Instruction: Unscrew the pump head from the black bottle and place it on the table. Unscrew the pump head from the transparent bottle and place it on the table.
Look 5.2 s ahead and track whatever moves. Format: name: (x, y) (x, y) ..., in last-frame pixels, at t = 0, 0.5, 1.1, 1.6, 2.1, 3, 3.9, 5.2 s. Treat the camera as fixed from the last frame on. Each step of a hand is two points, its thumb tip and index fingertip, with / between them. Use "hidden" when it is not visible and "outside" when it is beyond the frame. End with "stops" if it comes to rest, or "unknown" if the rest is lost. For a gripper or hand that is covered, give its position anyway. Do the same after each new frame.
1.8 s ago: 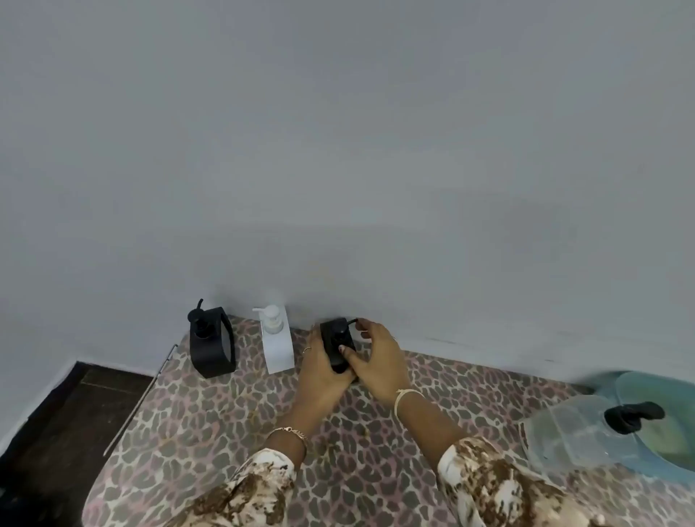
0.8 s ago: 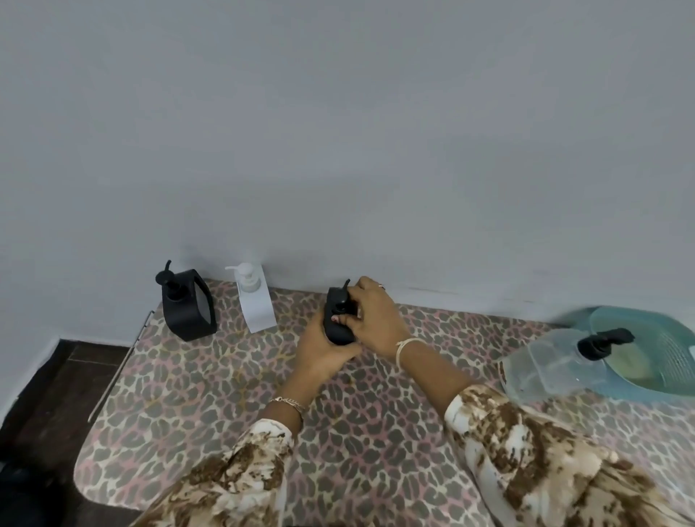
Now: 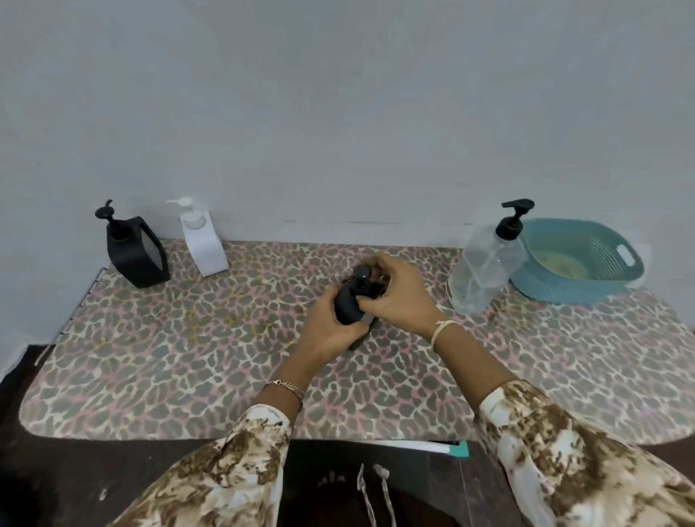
black pump head with short tube: (363, 278) (363, 285) (362, 296) (362, 288) (388, 282) (430, 333) (436, 340) (436, 340)
left hand: (371, 318)/(358, 282) (370, 325)/(351, 298) (368, 331)/(344, 313) (368, 332)/(342, 322) (368, 335)/(341, 318) (352, 327)/(324, 314) (457, 297)/(435, 238) (513, 277)/(483, 219)
right hand: (359, 298)/(358, 273) (350, 305)/(360, 283) (346, 308)/(362, 292) (348, 300)/(361, 282) (370, 287)/(376, 282) (418, 337)/(432, 331) (498, 244)/(540, 224) (491, 228)/(515, 222)

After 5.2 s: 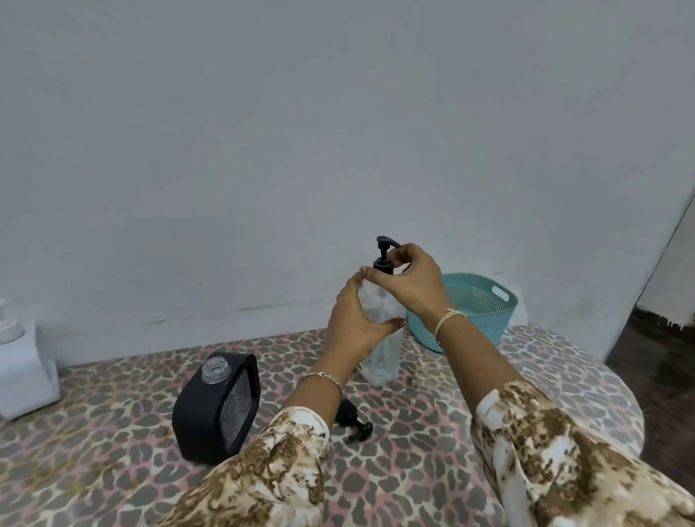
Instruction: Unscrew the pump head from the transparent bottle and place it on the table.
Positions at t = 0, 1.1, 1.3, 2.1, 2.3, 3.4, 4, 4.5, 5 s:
black pump head with long tube: (384, 258) (383, 258) (383, 258) (395, 226) (404, 201) (384, 166) (401, 359) (398, 409) (393, 415)
left hand: (406, 317)/(363, 270) (407, 317)/(367, 272) (407, 316)/(367, 271) (412, 321)/(371, 277) (409, 322)/(365, 275) (330, 401)/(301, 354) (327, 427)/(299, 374) (326, 427)/(299, 399) (323, 412)/(302, 411)
right hand: (367, 269)/(386, 260) (369, 271)/(379, 258) (368, 267)/(386, 261) (384, 238)/(391, 222) (390, 211)/(398, 197) (361, 179)/(387, 155) (375, 356)/(393, 350) (384, 416)/(394, 404) (365, 355)/(413, 328)

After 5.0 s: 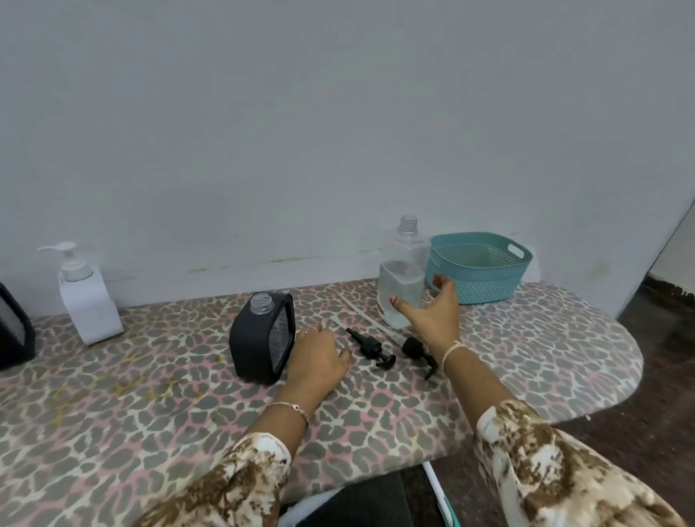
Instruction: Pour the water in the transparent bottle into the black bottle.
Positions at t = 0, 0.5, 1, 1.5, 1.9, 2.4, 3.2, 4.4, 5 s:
black square bottle: (262, 337) (262, 337) (262, 337) (262, 337) (268, 327) stops
transparent bottle: (403, 273) (402, 270) (395, 257) (371, 268) (333, 279) (318, 297) (322, 305) (324, 299) (322, 297)
left hand: (351, 347)/(332, 346) (350, 339)/(332, 335) (347, 345)/(336, 322) (316, 342)/(312, 304) (276, 345)/(227, 301) (292, 347)/(225, 309) (284, 351)/(249, 334) stops
right hand: (389, 299)/(433, 277) (380, 276)/(410, 263) (374, 262)/(400, 250) (352, 274)/(379, 251) (330, 301)/(351, 270) (327, 317)/(331, 272) (344, 316)/(331, 276) (356, 302)/(335, 277) (352, 296)/(333, 272)

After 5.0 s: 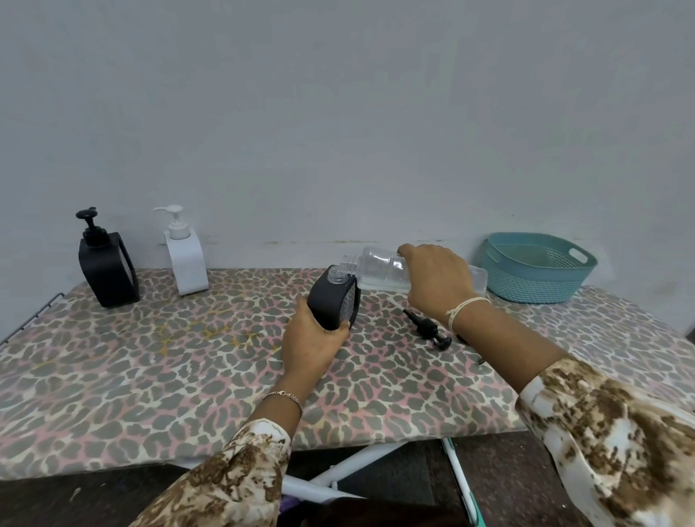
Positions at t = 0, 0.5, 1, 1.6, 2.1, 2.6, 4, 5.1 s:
left hand: (348, 322)/(319, 300) (347, 326)/(322, 299) (347, 327)/(321, 295) (346, 329)/(321, 294) (346, 333)/(322, 296) stops

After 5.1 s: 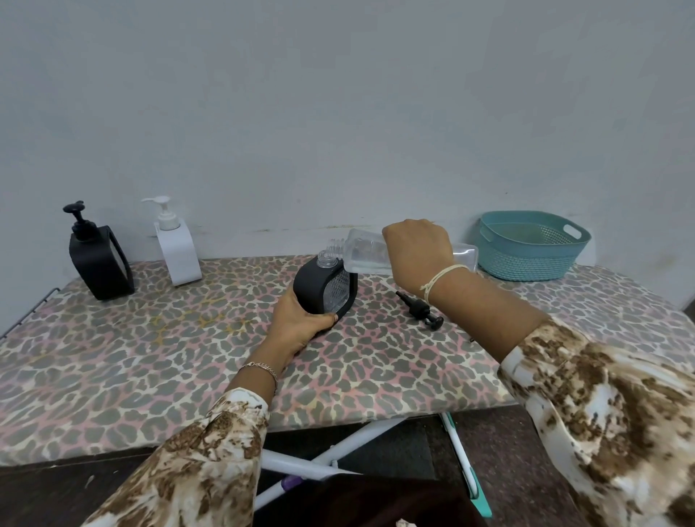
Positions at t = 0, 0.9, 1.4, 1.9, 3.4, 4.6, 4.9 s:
transparent bottle: (383, 252) (383, 251) (382, 251) (383, 250) (383, 249) (409, 251) (419, 251)
right hand: (411, 251)/(394, 247) (410, 249)/(393, 245) (409, 249)/(392, 245) (408, 249)/(392, 244) (409, 248)/(392, 244) (388, 263)/(408, 236) (395, 257)/(419, 236)

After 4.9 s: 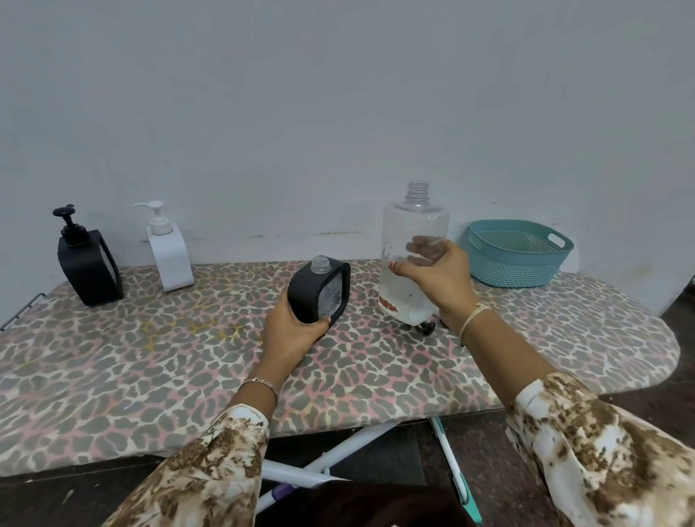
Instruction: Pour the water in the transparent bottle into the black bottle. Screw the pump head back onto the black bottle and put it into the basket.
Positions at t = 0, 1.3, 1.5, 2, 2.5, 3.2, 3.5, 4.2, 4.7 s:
black square bottle: (318, 291) (301, 291) (301, 292) (301, 291) (305, 297) (306, 317) (307, 317) (302, 318) (296, 320)
black pump head with short tube: (426, 326) (426, 326) (426, 326) (434, 317) (490, 309) (411, 258) (338, 236) (280, 279) (279, 281)
transparent bottle: (412, 258) (373, 278) stops
left hand: (329, 320)/(305, 286) (318, 317)/(287, 296) (316, 318)/(285, 298) (317, 319)/(286, 300) (305, 323)/(285, 301) (290, 340)/(282, 303) (289, 340)/(285, 304) (312, 337)/(286, 298) (312, 337)/(289, 299)
right hand: (389, 264)/(412, 243) (379, 336)/(417, 281) (415, 331)/(429, 294) (411, 318)/(424, 308) (452, 289)/(467, 287) (402, 235)/(416, 212) (344, 224)/(349, 219) (296, 279)/(298, 266) (302, 274)/(298, 274)

